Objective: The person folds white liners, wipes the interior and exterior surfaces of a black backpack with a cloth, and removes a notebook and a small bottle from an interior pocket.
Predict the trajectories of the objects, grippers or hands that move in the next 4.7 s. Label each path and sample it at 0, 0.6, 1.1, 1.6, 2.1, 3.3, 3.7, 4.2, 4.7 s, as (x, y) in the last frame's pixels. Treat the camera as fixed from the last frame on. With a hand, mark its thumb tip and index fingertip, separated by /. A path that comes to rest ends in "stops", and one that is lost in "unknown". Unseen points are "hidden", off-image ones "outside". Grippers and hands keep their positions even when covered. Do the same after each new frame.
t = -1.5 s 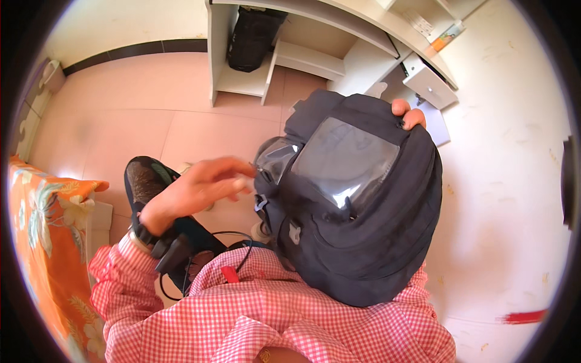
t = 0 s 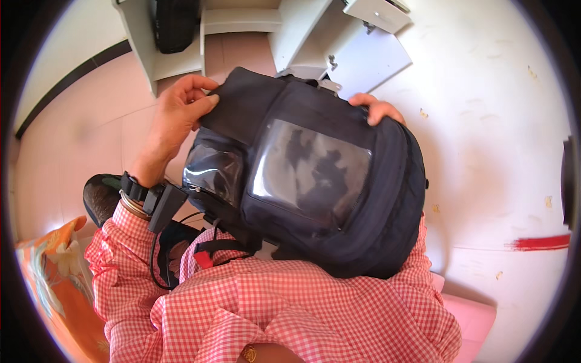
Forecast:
black backpack: (307, 177) (312, 171) (313, 175) (294, 167) (286, 168) (239, 177) (148, 207) (195, 219) (195, 213)
grey wiping cloth: hidden hidden hidden hidden hidden hidden (262, 218) (294, 212) (297, 224)
left hand: (215, 99)/(217, 90) (303, 220)/(317, 192) (243, 170)/(240, 163) (242, 199)/(240, 177) (236, 218)/(239, 201) (93, 174)/(104, 170) (103, 137)/(105, 128) (119, 252)/(129, 212) (123, 270)/(127, 249)
right hand: (382, 130)/(372, 121) (360, 102)/(346, 92) (357, 92)/(342, 86) (353, 87)/(342, 80) (349, 80)/(338, 72) (327, 54)/(314, 41) (207, 190)/(189, 162) (259, 191)/(244, 150) (260, 208)/(243, 182)

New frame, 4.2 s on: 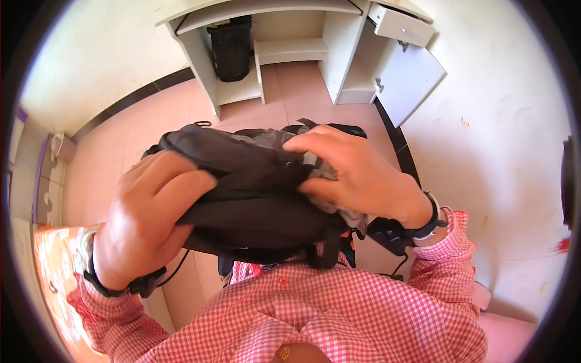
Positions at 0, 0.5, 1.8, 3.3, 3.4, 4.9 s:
black backpack: (254, 195) (255, 193) (269, 207) (266, 199) (266, 200) (259, 198)
grey wiping cloth: (338, 201) (343, 219) (327, 196) (364, 157) (368, 159) (377, 128)
left hand: (185, 213)/(204, 177) (185, 227)/(198, 197) (246, 171)/(252, 148) (200, 178)/(217, 174) (199, 188)/(214, 183) (183, 177)/(184, 168)
right hand: (309, 182)/(298, 150) (311, 202)/(297, 180) (325, 178)/(317, 166) (323, 132)/(315, 119) (334, 134)/(325, 122) (337, 107)/(343, 95)

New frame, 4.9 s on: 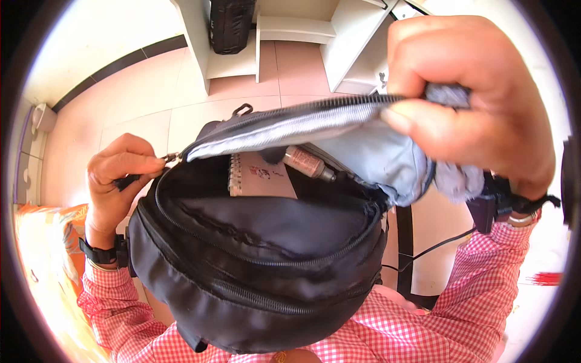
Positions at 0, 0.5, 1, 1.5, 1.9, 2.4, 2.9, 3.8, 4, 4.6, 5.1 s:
black backpack: (268, 231) (269, 243) (283, 243) (267, 258) (263, 235) (241, 240) (246, 239) (279, 233) (266, 251) (273, 247) (253, 245)
small panda spiral notebook: (260, 176) (260, 176) (260, 176) (266, 194) (250, 180) (210, 120) (194, 102) (172, 139) (169, 144) stops
small bottle with silver cap: (307, 163) (307, 163) (307, 163) (307, 163) (307, 163) (307, 163) (307, 163) (307, 163) (303, 189) (288, 212) (139, 161)
grey wiping cloth: (457, 172) (444, 196) (450, 182) (414, 185) (392, 139) (377, 139) (383, 144) (383, 160) (378, 166) (380, 159) (378, 148)
black fuzzy hair tie: (273, 154) (273, 154) (273, 154) hidden hidden hidden hidden hidden hidden hidden (135, 223)
left hand: (158, 177)/(159, 166) (147, 194)/(151, 181) (231, 303)/(234, 272) (232, 225)/(246, 201) (193, 189)/(209, 160) (132, 137)/(159, 129) (128, 120)/(148, 115) (209, 166)/(221, 161) (280, 196)/(280, 184) (278, 219)/(283, 201) (124, 175)/(178, 140)
right hand: (406, 123)/(419, 110) (393, 151)/(409, 134) (388, 128)/(409, 115) (344, 121)/(371, 113) (328, 79)/(358, 79) (327, 90)/(342, 89) (334, 92)/(350, 89) (346, 111)/(363, 109) (334, 112)/(352, 107) (342, 108)/(352, 102) (336, 102)/(349, 99)

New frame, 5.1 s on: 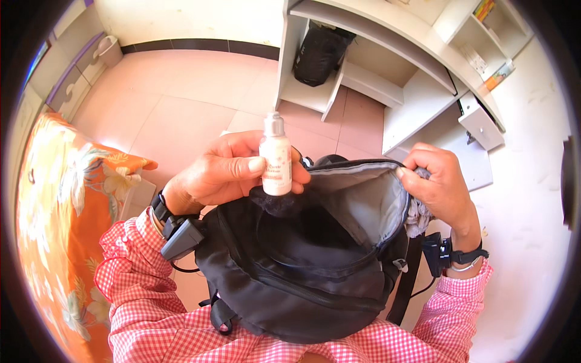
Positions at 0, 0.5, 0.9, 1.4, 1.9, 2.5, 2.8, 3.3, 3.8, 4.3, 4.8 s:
black backpack: (304, 254) (307, 250) (310, 247) (311, 249) (313, 250) (316, 250) (315, 251) (316, 250) (316, 250) (317, 250) (321, 246)
small bottle with silver cap: (275, 157) (237, 127) (232, 120) (241, 126) (248, 131) (248, 129) (247, 130) (251, 133) stops
black fuzzy hair tie: (275, 201) (246, 161) (233, 149) (232, 149) hidden hidden hidden hidden (246, 178) (246, 181) (245, 184)
left hand: (259, 161)/(296, 155) (228, 139)/(245, 119) (233, 136)/(226, 121) (243, 142)/(232, 125) (249, 144)/(239, 126) (251, 144)/(240, 124) (250, 144)/(239, 125) (254, 148)/(246, 128) (252, 148)/(242, 126) (250, 148)/(244, 125) (246, 148)/(246, 131)

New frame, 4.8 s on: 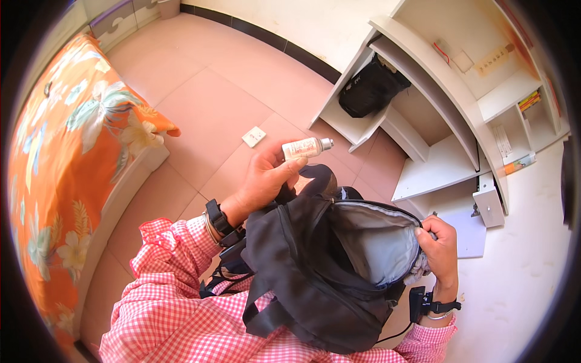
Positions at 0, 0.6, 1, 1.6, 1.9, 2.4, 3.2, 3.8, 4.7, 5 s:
small bottle with silver cap: (305, 148) (299, 147) (289, 138) (281, 138) (280, 136) (281, 136) (284, 140) (293, 147) (331, 166) (337, 168)
grey wiping cloth: (419, 267) (416, 266) (417, 266) (415, 267) (415, 268) (415, 267) (414, 266) (414, 265) (378, 240) (372, 240)
black fuzzy hair tie: (285, 193) (275, 191) (271, 185) (262, 195) (261, 197) (263, 197) (264, 198) (264, 199) (286, 213) (291, 214)
left hand: (301, 160)/(303, 143) (276, 142)/(293, 156) (267, 134)/(287, 151) (263, 138)/(293, 148) (264, 138)/(293, 153) (266, 140)/(294, 156) (262, 137)/(296, 156) (268, 146)/(293, 154) (315, 172)/(327, 157) (321, 177)/(332, 161)
right hand: (417, 232)/(422, 237) (415, 232)/(421, 238) (416, 232)/(422, 238) (414, 232)/(420, 239) (414, 232)/(420, 239) (414, 231)/(419, 239) (413, 231)/(419, 239) (411, 231)/(418, 238) (362, 219)/(385, 164) (358, 214)/(372, 165)

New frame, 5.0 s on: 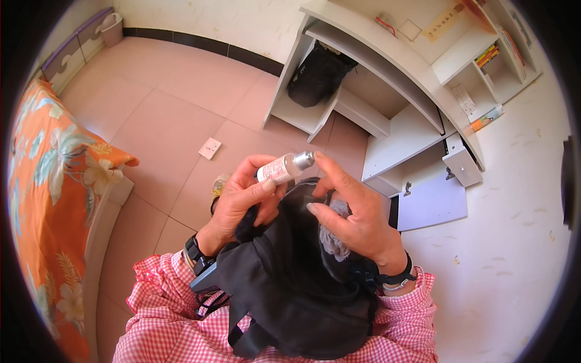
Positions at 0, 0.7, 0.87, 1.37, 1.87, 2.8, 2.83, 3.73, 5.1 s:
small bottle with silver cap: (283, 168) (285, 171) (285, 166) (290, 173) (285, 172) (274, 172) (275, 172) (295, 186) (302, 197)
black fuzzy hair tie: (247, 225) (253, 228) (255, 224) (258, 226) (253, 225) (241, 224) (241, 224) (258, 234) (251, 239)
left hand: (268, 181)/(277, 161) (272, 182)/(277, 164) (275, 184)/(275, 160) (281, 187)/(277, 162) (272, 181)/(273, 165) (250, 175)/(273, 162) (250, 174)/(273, 162) (289, 199)/(285, 170) (282, 208)/(293, 202)
right hand: (315, 210)/(318, 157) (326, 199)/(320, 157) (324, 201)/(323, 158) (327, 204)/(330, 165) (325, 204)/(326, 167) (321, 204)/(322, 175) (321, 204)/(321, 177) (318, 200)/(320, 175) (324, 167)/(318, 180)

